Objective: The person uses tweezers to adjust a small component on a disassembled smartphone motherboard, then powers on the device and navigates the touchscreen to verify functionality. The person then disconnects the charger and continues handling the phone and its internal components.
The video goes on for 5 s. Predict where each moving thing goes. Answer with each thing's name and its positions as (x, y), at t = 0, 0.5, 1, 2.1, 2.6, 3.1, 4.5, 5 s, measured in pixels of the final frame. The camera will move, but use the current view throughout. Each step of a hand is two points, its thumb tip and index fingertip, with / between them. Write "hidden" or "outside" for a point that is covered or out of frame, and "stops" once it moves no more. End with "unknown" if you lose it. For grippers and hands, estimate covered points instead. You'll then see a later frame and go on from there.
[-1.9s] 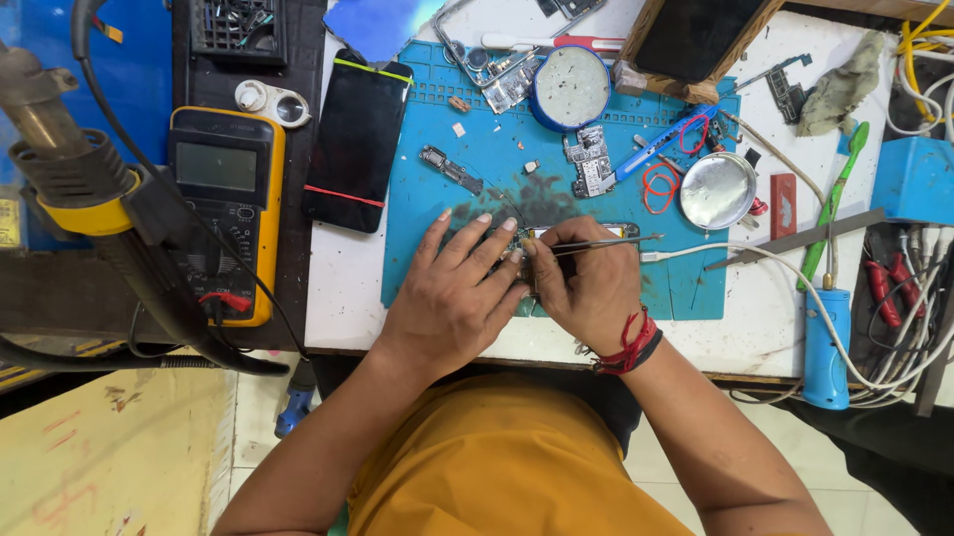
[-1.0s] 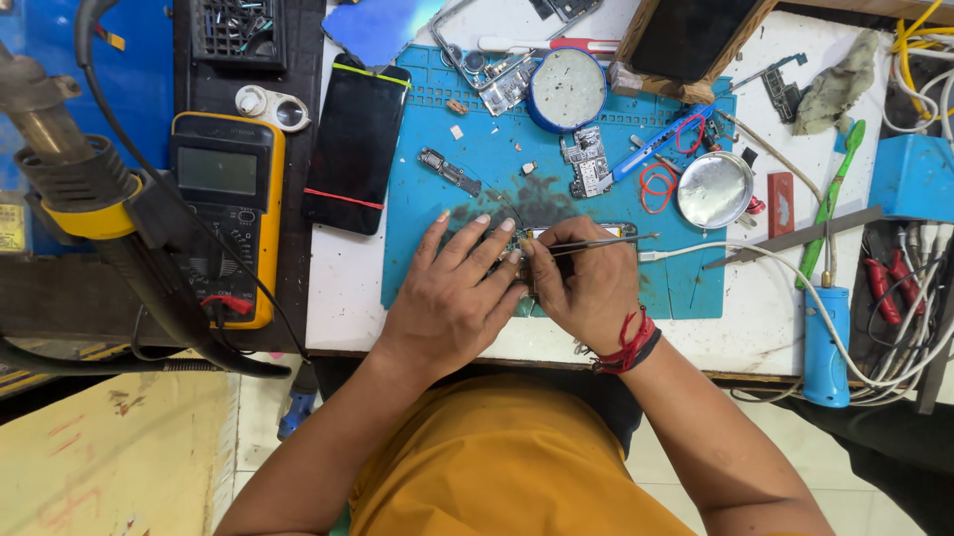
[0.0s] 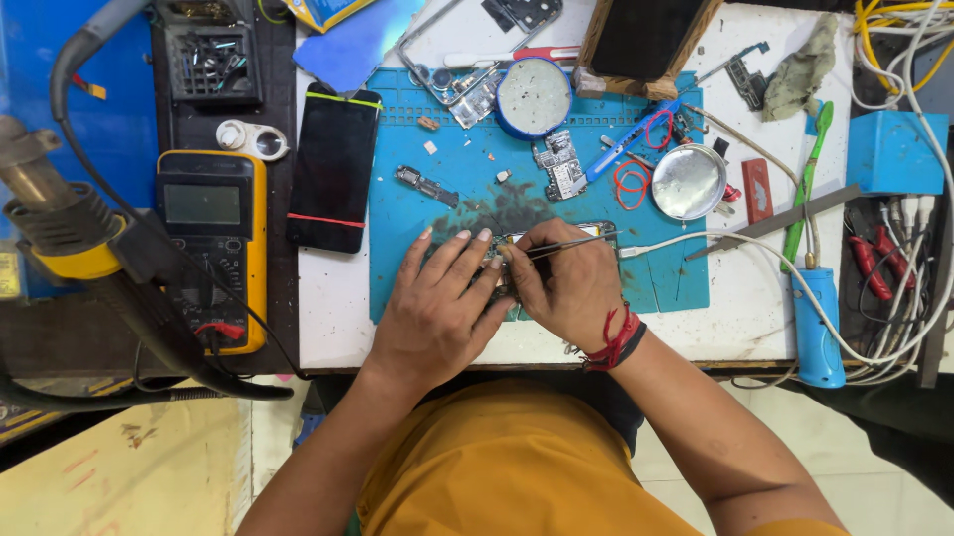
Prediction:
metal tweezers: (563, 244) (553, 248) (547, 246) (542, 244) stops
left hand: (506, 301)/(494, 263) (508, 311)/(499, 273) (498, 307)/(491, 275) (491, 306)/(486, 275) (493, 307)/(486, 275) (493, 307)/(488, 269) (486, 303)/(484, 273) (485, 302)/(481, 275)

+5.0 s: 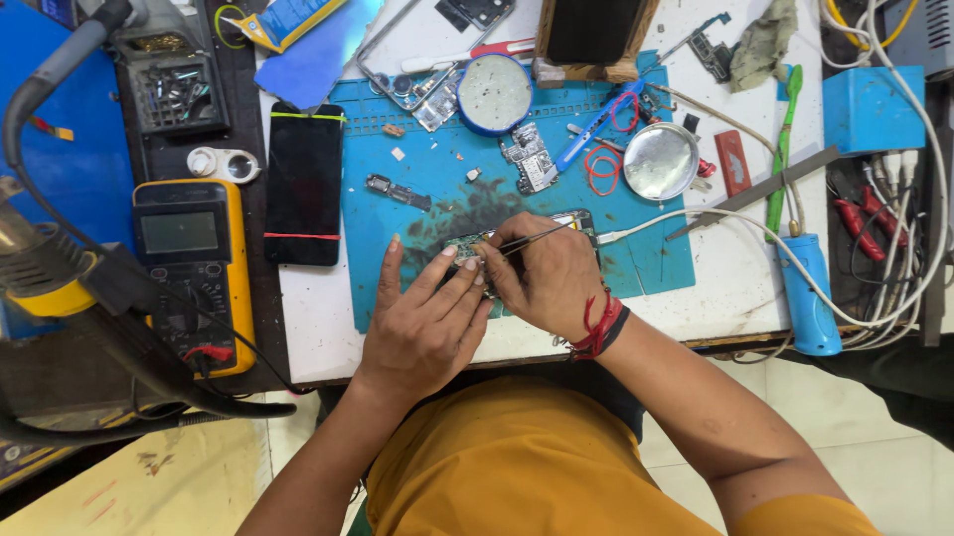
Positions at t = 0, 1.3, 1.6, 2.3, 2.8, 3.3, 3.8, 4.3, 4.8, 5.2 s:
left hand: (484, 303)/(477, 277) (484, 306)/(478, 276) (484, 305)/(478, 276) (492, 358)/(486, 348) (417, 430)/(398, 437) (394, 489)/(389, 480) (386, 494)/(384, 479) (386, 491)/(380, 480) (481, 377)/(470, 352) (516, 350)/(469, 265)

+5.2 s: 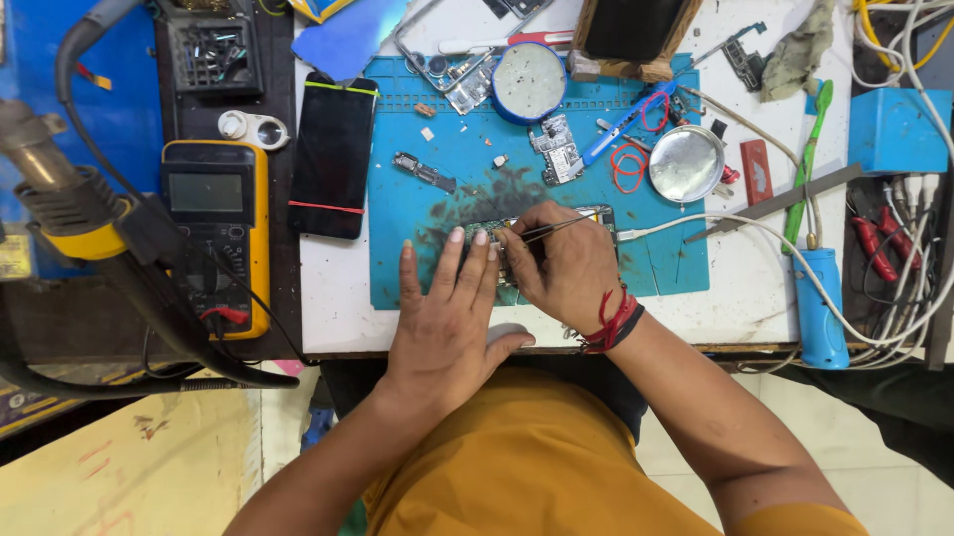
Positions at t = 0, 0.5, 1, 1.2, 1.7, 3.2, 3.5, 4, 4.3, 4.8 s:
opened smartphone: (540, 247) (539, 247) (539, 247) (540, 246) (539, 247) (537, 253) (540, 253) (541, 252) (548, 228) (525, 278)
metal tweezers: (552, 228) (551, 226) (551, 227) (551, 227) (551, 226) (743, 196) (570, 356) (556, 273) (561, 264) (601, 268)
white charging cable: (754, 223) (754, 223) (754, 223) (754, 223) (754, 223) (754, 223) (754, 223) (754, 223) (780, 248) (758, 365)
left hand: (529, 338)/(490, 250) (527, 335)/(490, 251) (525, 334)/(490, 251) (526, 334)/(489, 251) (526, 333)/(489, 250) (526, 329)/(495, 253) (479, 402)/(493, 359) (436, 423)/(432, 388) (469, 335)/(480, 321) (506, 233)/(509, 213)
right hand: (502, 235)/(522, 231) (501, 235)/(520, 231) (501, 235)/(521, 231) (503, 235)/(521, 231) (502, 235)/(520, 231) (682, 165)/(680, 168) (550, 361)/(544, 364) (558, 295)/(560, 233) (581, 256)/(573, 216) (575, 281)/(565, 273)

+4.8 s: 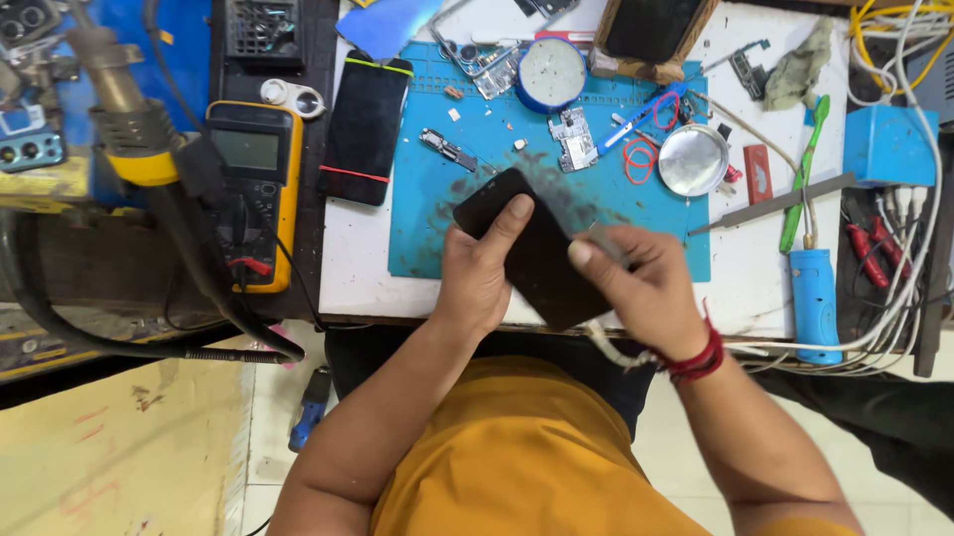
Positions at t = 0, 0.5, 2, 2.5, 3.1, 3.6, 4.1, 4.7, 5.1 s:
opened smartphone: (537, 250) (528, 277) (529, 252) stops
metal tweezers: (608, 247) (607, 242) (637, 287) (543, 365) (557, 358) (601, 272) (611, 200) (572, 168) (572, 168)
white charging cable: (753, 345) (744, 340) (728, 324) (720, 323) stops
left hand: (522, 205)/(525, 188) (521, 231)/(525, 222) (469, 214)/(559, 205) (474, 211)/(558, 202) (474, 209)/(556, 199) (474, 212)/(558, 204) (475, 212)/(558, 203) (475, 210)/(558, 201) (477, 210)/(553, 214)
right hand: (583, 257)/(573, 252) (573, 281)/(560, 275) (625, 292)/(609, 287) (544, 347)/(546, 327) (554, 340)/(552, 325) (594, 276)/(595, 254) (623, 232)/(641, 215) (597, 287)/(602, 212) (560, 290)/(576, 208)

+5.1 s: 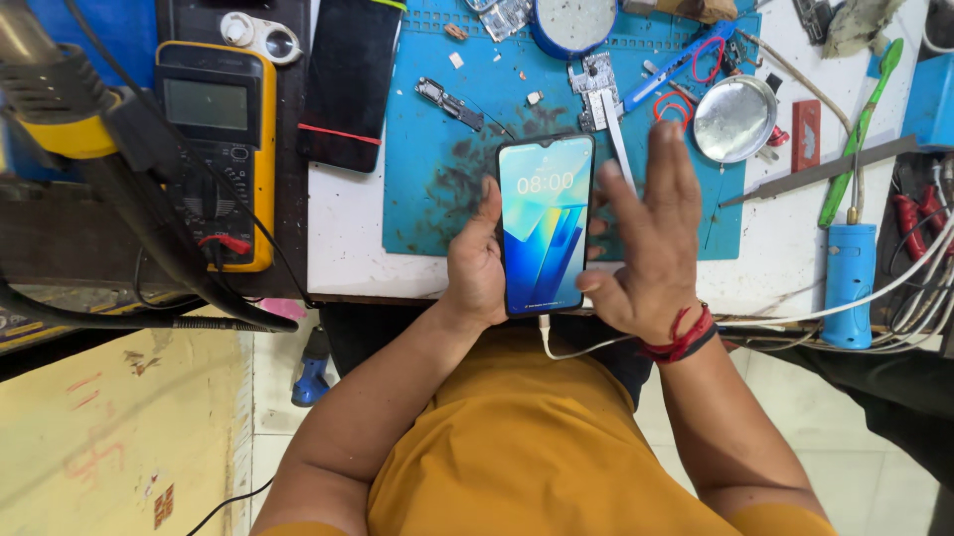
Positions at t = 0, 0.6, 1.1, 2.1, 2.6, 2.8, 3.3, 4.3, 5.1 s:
opened smartphone: (546, 226) (549, 227) (555, 231) (554, 232) (552, 230) (552, 229) (555, 230) (545, 274) (539, 279)
white charging cable: (756, 322) (760, 322) (759, 320) (759, 323) (756, 320) (755, 321) (756, 324) (786, 324) (784, 327)
left hand: (483, 179)/(569, 185) (485, 180)/(574, 167) (494, 185)/(568, 182) (494, 179)/(588, 185) (489, 183)/(578, 182) (488, 184)/(579, 180) (487, 186)/(580, 182) (547, 238)/(554, 227) (539, 244)/(543, 238)
right hand: (578, 280)/(598, 182) (591, 261)/(611, 164) (575, 254)/(592, 158) (592, 248)/(636, 161) (541, 346)/(545, 283) (561, 299)/(575, 216) (577, 258)/(609, 170) (604, 286)/(589, 270) (593, 302)/(581, 287)

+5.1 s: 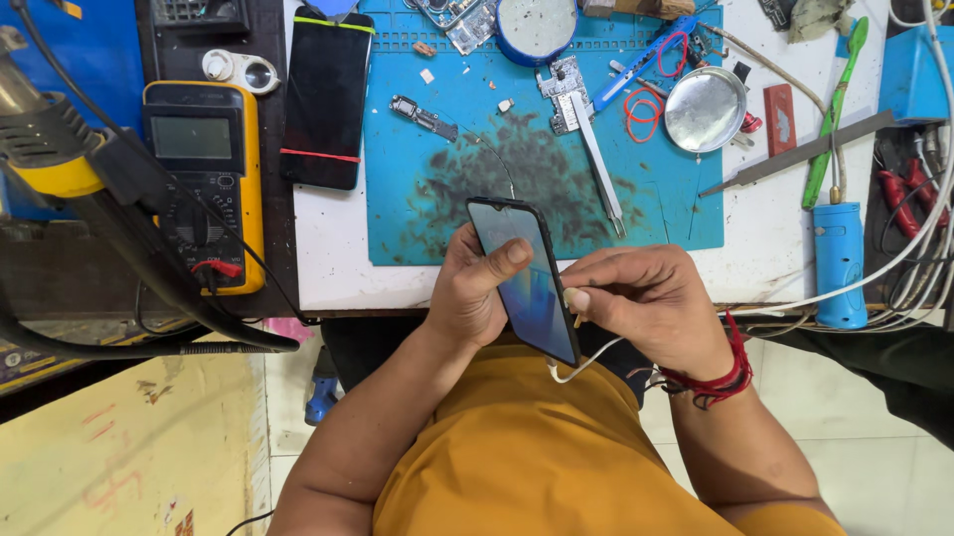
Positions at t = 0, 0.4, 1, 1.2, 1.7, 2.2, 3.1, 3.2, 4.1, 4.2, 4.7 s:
opened smartphone: (523, 280) (523, 280) (525, 279) (520, 251) (533, 249) (527, 219) stops
white charging cable: (765, 310) (766, 311) (766, 311) (766, 311) (771, 310) (768, 307) (751, 304) stops
left hand: (520, 246)/(523, 240) (522, 246)/(525, 238) (521, 240)/(525, 231) (486, 209)/(527, 199) (436, 190)/(545, 184) (411, 197)/(550, 163) (426, 219)/(540, 173) (428, 219)/(544, 169) (420, 215)/(545, 163) stops
right hand: (578, 300)/(565, 285) (580, 298)/(566, 283) (579, 296)/(563, 278) (559, 316)/(559, 263) (562, 300)/(542, 246) (599, 244)/(594, 210) (520, 341)/(533, 250) (519, 339)/(529, 255) (562, 327)/(581, 251) (569, 331)/(585, 257) (574, 325)/(584, 261)

